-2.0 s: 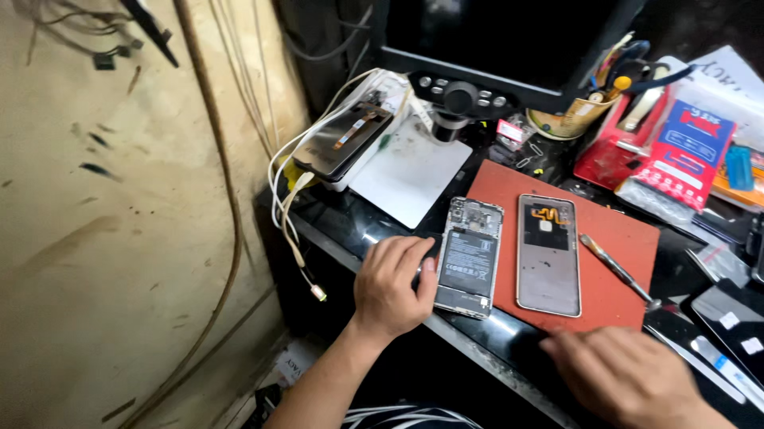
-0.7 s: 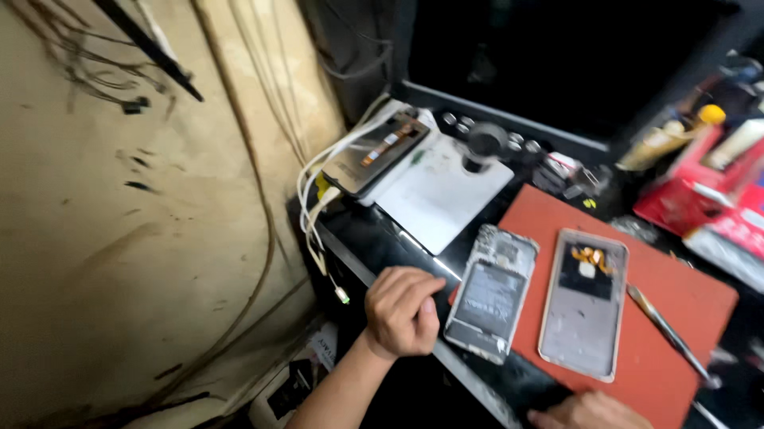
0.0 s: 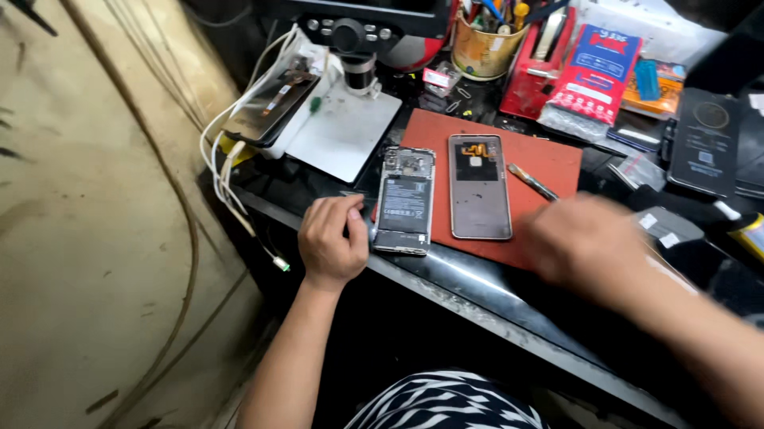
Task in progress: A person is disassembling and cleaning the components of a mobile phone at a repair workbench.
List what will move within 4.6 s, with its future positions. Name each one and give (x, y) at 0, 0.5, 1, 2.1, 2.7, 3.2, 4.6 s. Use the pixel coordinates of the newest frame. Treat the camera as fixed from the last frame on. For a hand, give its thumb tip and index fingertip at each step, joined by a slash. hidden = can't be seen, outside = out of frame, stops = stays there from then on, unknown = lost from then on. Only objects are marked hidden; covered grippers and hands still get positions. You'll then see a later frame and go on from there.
opened phone body with exposed battery: (405, 200) (405, 200) (405, 200) (378, 182) (364, 188) (364, 190) (351, 190)
left hand: (352, 211)/(362, 199) (346, 214)/(354, 200) (349, 208)/(354, 196) (377, 179)/(371, 166) (324, 177)/(379, 164) (329, 182)/(380, 166) (325, 198)/(333, 162)
right hand: (535, 237)/(525, 227) (655, 230)/(651, 212) (409, 309)/(401, 296) (389, 365)/(393, 347) (390, 367)/(402, 348) (392, 366)/(404, 348) (480, 150)/(493, 156)

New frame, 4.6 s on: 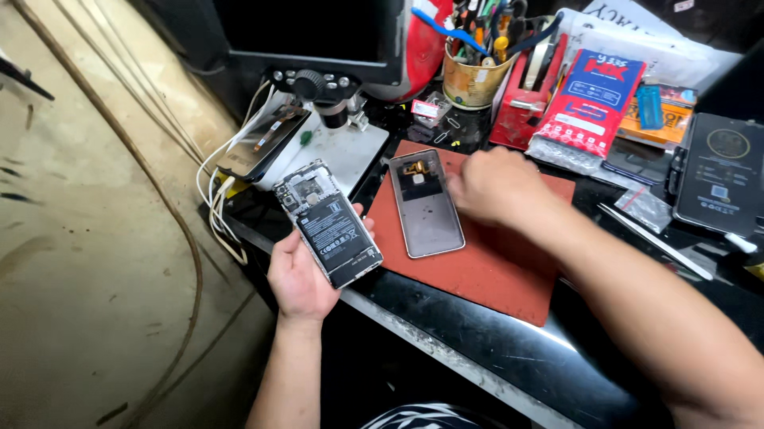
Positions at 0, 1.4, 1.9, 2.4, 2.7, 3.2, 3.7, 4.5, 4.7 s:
opened phone body with exposed battery: (328, 224) (316, 197) (320, 199) (319, 199) (318, 200) (309, 205) stops
left hand: (300, 233)/(311, 197) (296, 219)/(321, 188) (302, 220)/(320, 196) (300, 219)/(309, 195) (296, 219)/(304, 193) (279, 220)/(305, 185) (277, 221)/(302, 187) (279, 225)/(302, 188) (282, 226)/(305, 189)
right hand: (455, 185)/(474, 189) (402, 248)/(378, 231) (391, 242)/(405, 220) (396, 244)/(402, 230) (391, 245)/(392, 227) (388, 240)/(379, 228) (396, 230)/(391, 219) (392, 241)/(386, 228) (394, 240)/(387, 227)

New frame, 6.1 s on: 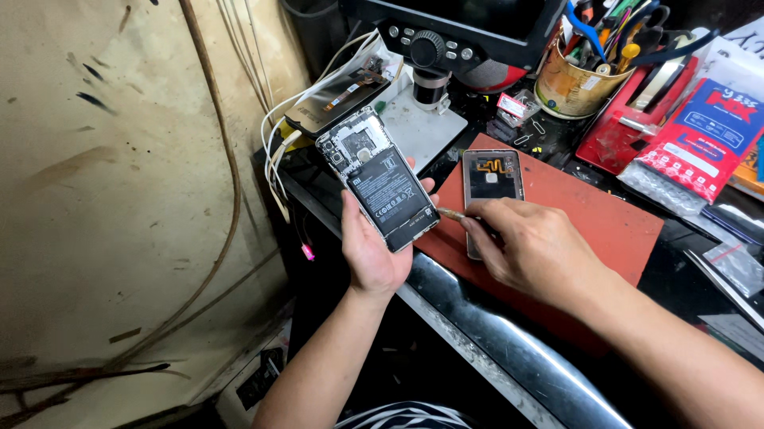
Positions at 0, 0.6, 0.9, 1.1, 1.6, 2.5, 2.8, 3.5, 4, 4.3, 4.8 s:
opened phone body with exposed battery: (378, 180) (392, 179) (398, 178) (398, 177) (398, 177) (398, 177) (398, 176) (402, 178) (399, 178) stops
left hand: (344, 191)/(376, 156) (364, 200)/(381, 171) (370, 200)/(387, 172) (371, 198)/(387, 170) (370, 197)/(386, 167) (369, 197)/(386, 165) (371, 198)/(389, 168) (374, 198)/(395, 170) (371, 197)/(393, 170) (371, 196)/(392, 170) (365, 194)/(385, 168)
right hand: (471, 227)/(463, 211) (471, 236)/(472, 212) (475, 236)/(475, 227) (460, 234)/(471, 213) (459, 234)/(470, 216) (457, 236)/(468, 218) (464, 229)/(471, 221) (462, 243)/(480, 231) (467, 232)/(480, 218) (465, 234)/(470, 205) (456, 236)/(463, 210)

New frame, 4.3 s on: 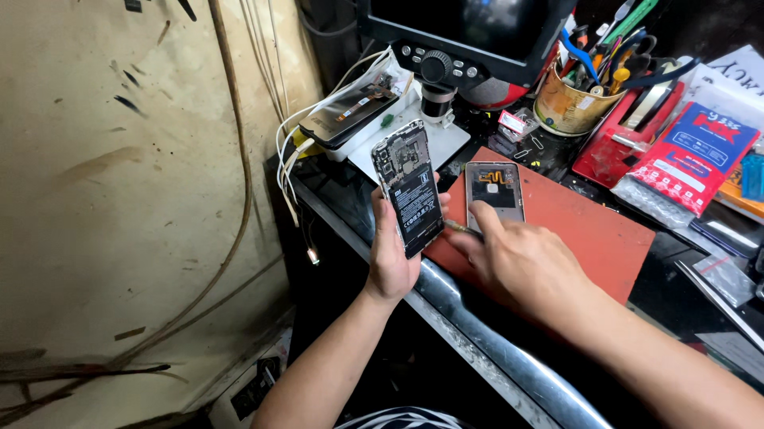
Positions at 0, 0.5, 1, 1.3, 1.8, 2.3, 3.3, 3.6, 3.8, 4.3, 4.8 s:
opened phone body with exposed battery: (408, 189) (406, 189) (391, 191) (393, 191) (399, 190) (400, 190) (390, 182) (395, 183) (409, 187) stops
small precision screwdriver: (477, 235) (477, 239) (483, 230) (524, 188) hidden hidden (471, 240) (468, 240) (472, 244) (473, 244) (478, 248)
left hand: (383, 204)/(403, 181) (378, 202)/(397, 179) (362, 199)/(390, 172) (360, 198)/(405, 171) (366, 195)/(398, 168) (367, 195)/(401, 169) (362, 200)/(396, 165) (372, 205)/(407, 170) (388, 207)/(411, 180) (388, 204)/(415, 176) (386, 204)/(396, 176)
right hand: (472, 244)/(476, 216) (463, 245)/(470, 220) (475, 238)/(471, 218) (521, 206)/(518, 178) (515, 227)/(519, 219) (517, 233)/(515, 232) (466, 249)/(460, 238) (456, 263)/(453, 236) (465, 260)/(486, 253) (452, 256)/(467, 232) (470, 252)/(470, 237)

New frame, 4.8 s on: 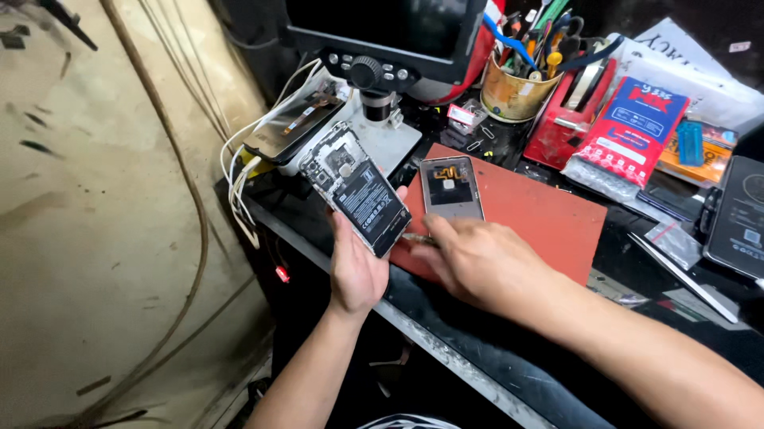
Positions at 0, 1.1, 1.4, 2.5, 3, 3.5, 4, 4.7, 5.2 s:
opened phone body with exposed battery: (356, 191) (346, 191) (344, 192) (360, 189) (352, 188) (349, 187) (352, 186) (342, 190) (340, 189)
small precision screwdriver: (434, 243) (432, 234) (449, 223) (442, 224) (441, 220) (439, 220) (441, 223) (439, 216) (440, 217)
left hand: (336, 213)/(343, 182) (314, 203)/(344, 171) (314, 206)/(342, 175) (338, 213)/(349, 183) (331, 211)/(340, 180) (330, 208)/(337, 178) (328, 205)/(337, 177) (312, 200)/(338, 170) (310, 201)/(338, 170)
right hand: (427, 249)/(426, 233) (424, 245)/(412, 226) (443, 229)/(434, 215) (445, 232)/(444, 225) (445, 234)/(438, 206) (443, 232)/(439, 209) (437, 232)/(437, 217) (434, 230)/(423, 209) (436, 225)/(424, 208)

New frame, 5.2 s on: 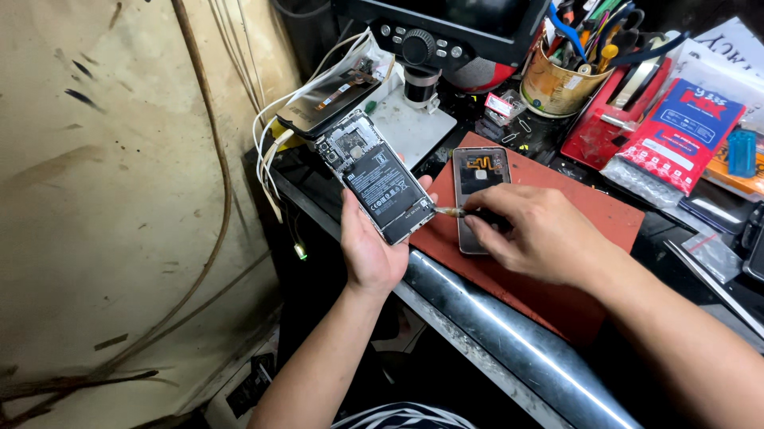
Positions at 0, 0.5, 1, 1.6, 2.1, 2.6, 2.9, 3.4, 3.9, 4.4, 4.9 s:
opened phone body with exposed battery: (375, 178) (374, 175) (374, 176) (383, 175) (374, 178) (374, 176) (386, 174) (388, 175) (390, 173) stops
small precision screwdriver: (479, 216) (478, 214) (476, 215) (473, 217) (472, 226) (456, 238) stops
left hand: (344, 186)/(374, 158) (343, 187)/(369, 154) (350, 190)/(362, 158) (360, 198)/(367, 168) (347, 191)/(360, 164) (352, 194)/(360, 165) (366, 200)/(372, 170) (371, 202)/(378, 173) (372, 199)/(379, 169) stops
right hand: (473, 223)/(462, 205) (473, 225)/(464, 207) (471, 226)/(462, 206) (470, 234)/(461, 193) (462, 234)/(452, 220) (448, 248)/(443, 231) (449, 252)/(450, 233) (453, 250)/(464, 242) (448, 249)/(455, 237) (451, 248)/(465, 242) (455, 249)/(466, 246)

